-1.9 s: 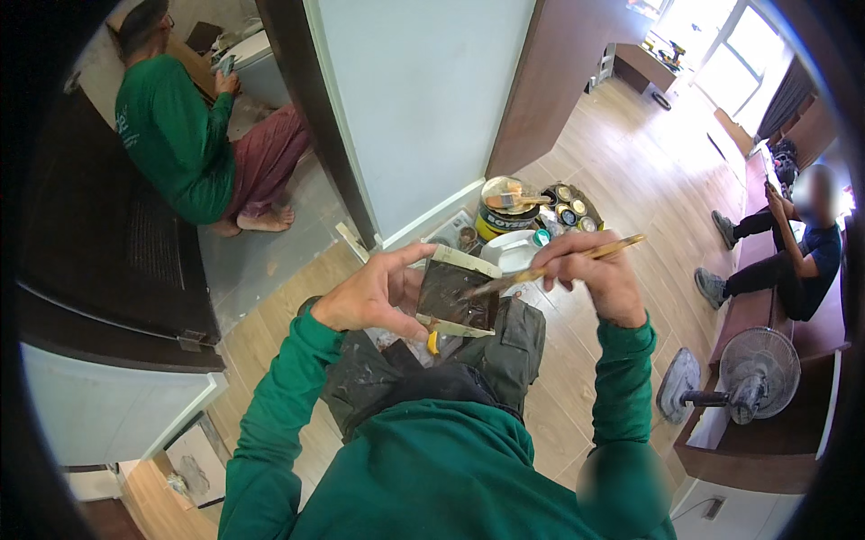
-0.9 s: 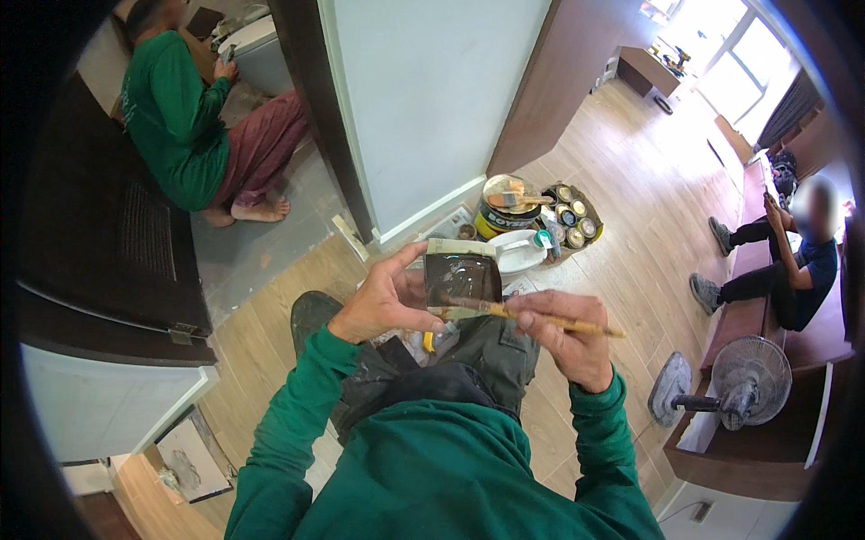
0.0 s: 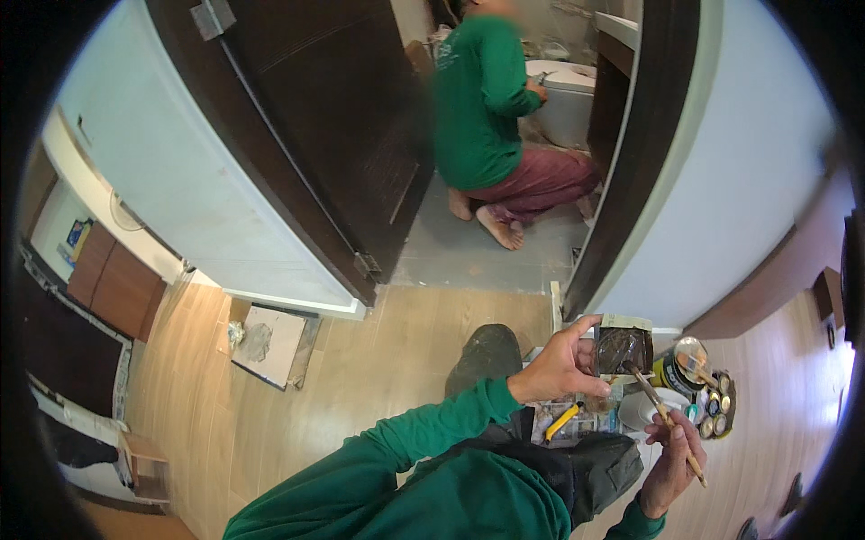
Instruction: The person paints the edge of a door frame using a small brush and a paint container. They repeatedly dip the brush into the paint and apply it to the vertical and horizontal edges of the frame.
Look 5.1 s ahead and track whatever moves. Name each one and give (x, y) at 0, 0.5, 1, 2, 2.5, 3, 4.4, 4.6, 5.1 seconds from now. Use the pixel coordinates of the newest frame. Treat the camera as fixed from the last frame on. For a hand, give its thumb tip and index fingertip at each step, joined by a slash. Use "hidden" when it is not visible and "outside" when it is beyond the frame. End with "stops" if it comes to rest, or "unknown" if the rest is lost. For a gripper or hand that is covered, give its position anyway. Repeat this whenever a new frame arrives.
small taped paint tray: (623, 347) (594, 337) (583, 363) (387, 335) (259, 330) (258, 329) (227, 338) (226, 332) (221, 327)
small wooden-handled paintbrush: (669, 423) (660, 408) (664, 429) (530, 374) (395, 284) (390, 256) (299, 75) (299, 46) (303, 38)
left hand: (602, 391)/(603, 319) (571, 384)/(573, 307) (564, 418)/(555, 325) (383, 378)/(367, 318) (256, 359)/(250, 318) (257, 357)/(247, 319) (235, 363)/(218, 335) (234, 358)/(216, 330) (230, 355)/(210, 324)
right hand: (681, 425)/(671, 412) (677, 415)/(666, 397) (675, 443)/(667, 418) (554, 363)/(538, 366) (404, 275)/(396, 280) (401, 244)/(390, 248) (284, 65)/(282, 60) (286, 40)/(282, 35) (290, 31)/(286, 30)

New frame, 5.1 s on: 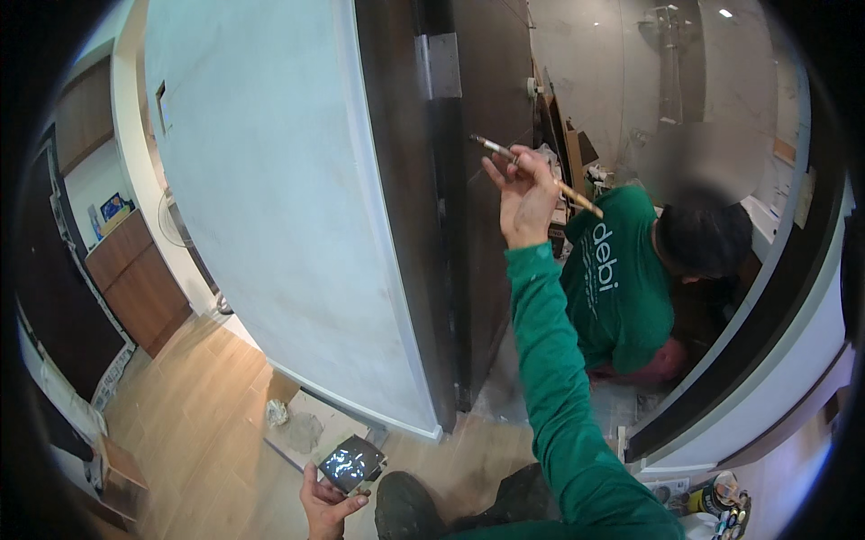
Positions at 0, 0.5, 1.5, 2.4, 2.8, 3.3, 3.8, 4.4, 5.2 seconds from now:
small wooden-handled paintbrush: (537, 173) (500, 228) (497, 213) (496, 211) (496, 210) (512, 227) (489, 233) (489, 231) (490, 247)
right hand: (525, 156)/(515, 149) (486, 209)/(477, 197) (481, 194)/(473, 186) (482, 193)/(473, 185) (481, 192)/(473, 184) (503, 208)/(496, 199) (471, 213)/(468, 201) (470, 211)/(468, 199) (471, 228)/(468, 218)

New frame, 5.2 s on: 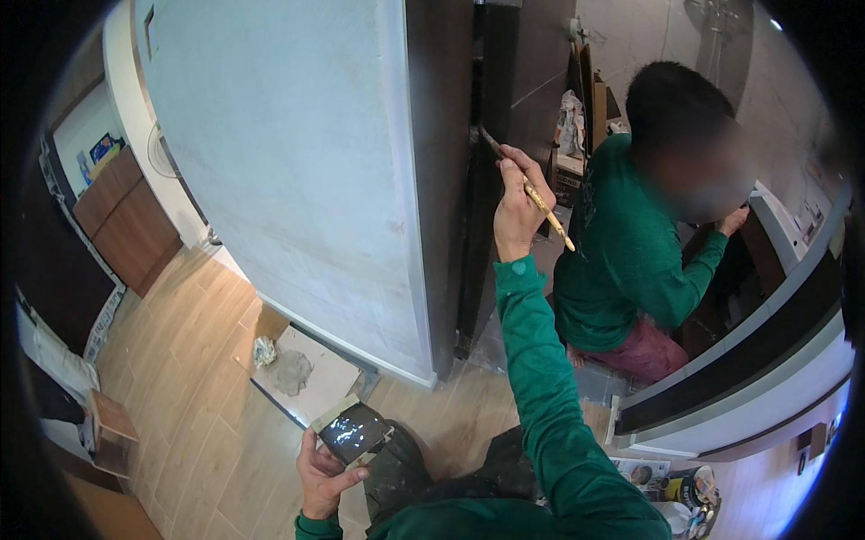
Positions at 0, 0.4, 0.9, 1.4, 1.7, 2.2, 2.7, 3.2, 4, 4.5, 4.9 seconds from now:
small wooden-handled paintbrush: (527, 186) (532, 172) (525, 197) (540, 175) (540, 135) (537, 162) (552, 90) (551, 72) (550, 102) (545, 138) (540, 166)
right hand: (508, 161)/(504, 148) (514, 146)/(510, 133) (508, 175)/(505, 164) (519, 147)/(514, 135) (519, 106)/(513, 94) (516, 133)/(511, 120) (527, 60)/(523, 47) (524, 42)/(519, 32) (524, 74)/(519, 64) (522, 112)/(517, 101) (518, 139)/(513, 127)

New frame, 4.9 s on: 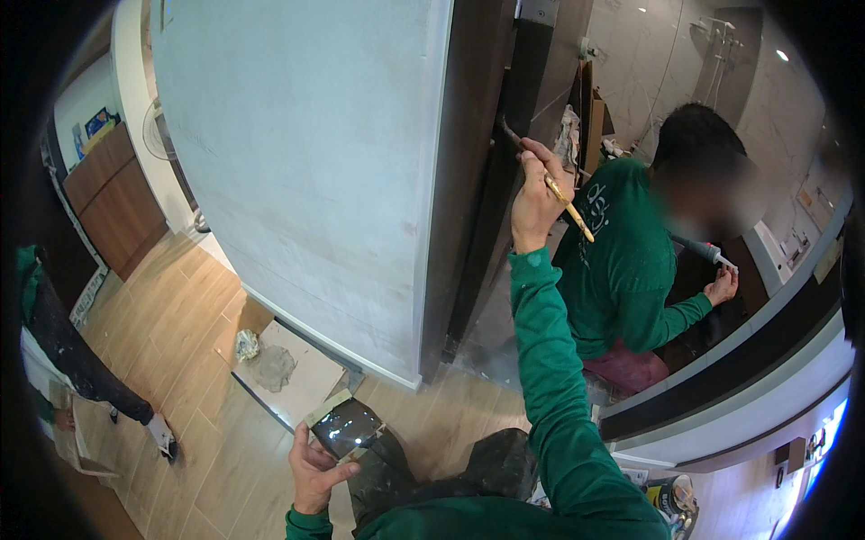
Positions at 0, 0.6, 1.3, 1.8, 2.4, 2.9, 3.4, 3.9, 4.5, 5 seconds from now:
small taped paint tray: (346, 427) (378, 435) (420, 450) (423, 437) (384, 442) (419, 451) (401, 447) (371, 444) (377, 441) (412, 434)
small wooden-handled paintbrush: (547, 180) (565, 420) (574, 460) (546, 454) (535, 430) (550, 442) (477, 382) (459, 366) (460, 365) (535, 420)
left hand: (361, 466)/(322, 410) (387, 478)/(358, 420) (419, 489)/(405, 430) (411, 477)/(405, 414) (385, 479)/(367, 427) (425, 485)/(397, 436) (408, 477)/(380, 436) (379, 472)/(352, 435) (385, 467)/(361, 434) (416, 464)/(392, 419)
right hand: (529, 152)/(526, 140) (557, 409)/(555, 400) (576, 458)/(569, 451) (556, 452)/(548, 443) (551, 426)/(538, 422) (562, 440)/(552, 434) (475, 384)/(473, 370) (455, 365)/(453, 353) (457, 363)/(454, 350) (536, 423)/(532, 414)

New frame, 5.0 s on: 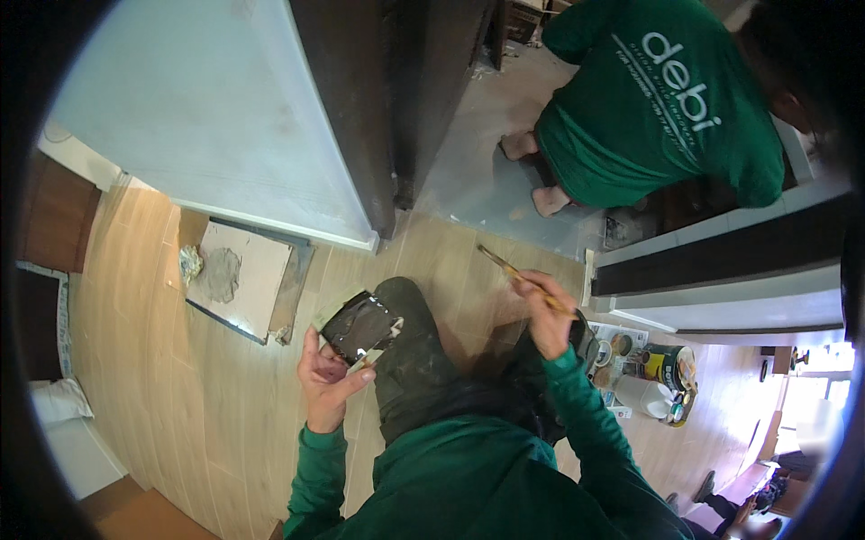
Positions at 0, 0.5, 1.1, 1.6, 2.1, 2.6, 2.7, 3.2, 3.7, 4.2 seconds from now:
small taped paint tray: (359, 328) (530, 306) (601, 341) (610, 343) (638, 346) (641, 347) (632, 344) (619, 338) (630, 332) (670, 363)
small wooden-handled paintbrush: (526, 281) (649, 385) (660, 393) (681, 401) (691, 413) (684, 412) (697, 404) (685, 405) (685, 395) (715, 406)
left hand: (372, 371)/(331, 311) (523, 368)/(500, 263) (576, 394)/(586, 296) (586, 388)/(605, 301) (612, 393)/(637, 308) (612, 396)/(631, 300) (607, 394)/(624, 298) (597, 390)/(609, 299) (604, 388)/(622, 290) (633, 427)/(667, 310)
right hand: (527, 285)/(521, 273) (673, 402)/(662, 378) (666, 396)/(654, 382) (674, 399)/(667, 386) (693, 408)/(682, 397) (700, 412)/(687, 397) (705, 408)/(691, 392) (695, 403)/(681, 388) (701, 397)/(683, 381) (729, 413)/(719, 394)

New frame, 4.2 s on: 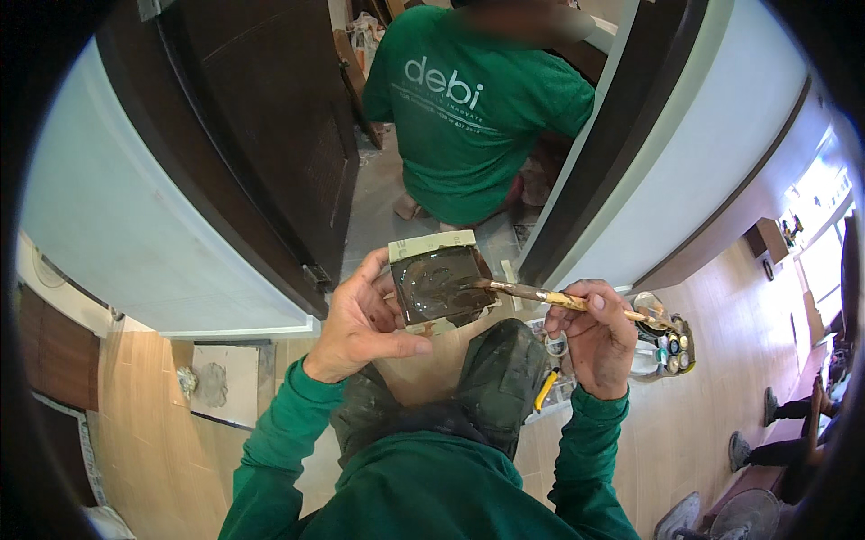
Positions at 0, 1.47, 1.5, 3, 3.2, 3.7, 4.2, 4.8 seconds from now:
small taped paint tray: (441, 282) (431, 305) (431, 307) (379, 254) (381, 252) (386, 263) (394, 259) (397, 258)
small wooden-handled paintbrush: (570, 302) (573, 320) (574, 322) (726, 100) stops
left hand: (427, 348)/(417, 246) (406, 361)/(410, 261) (407, 364)/(411, 264) (387, 305)/(355, 230) (390, 304)/(358, 227) (393, 316)/(362, 239) (402, 311)/(370, 236) (404, 309)/(373, 234)
right hand: (599, 300)/(569, 289) (608, 324)/(591, 306) (613, 327)/(595, 309) (739, 108)/(727, 91) (737, 107)/(725, 89) stops

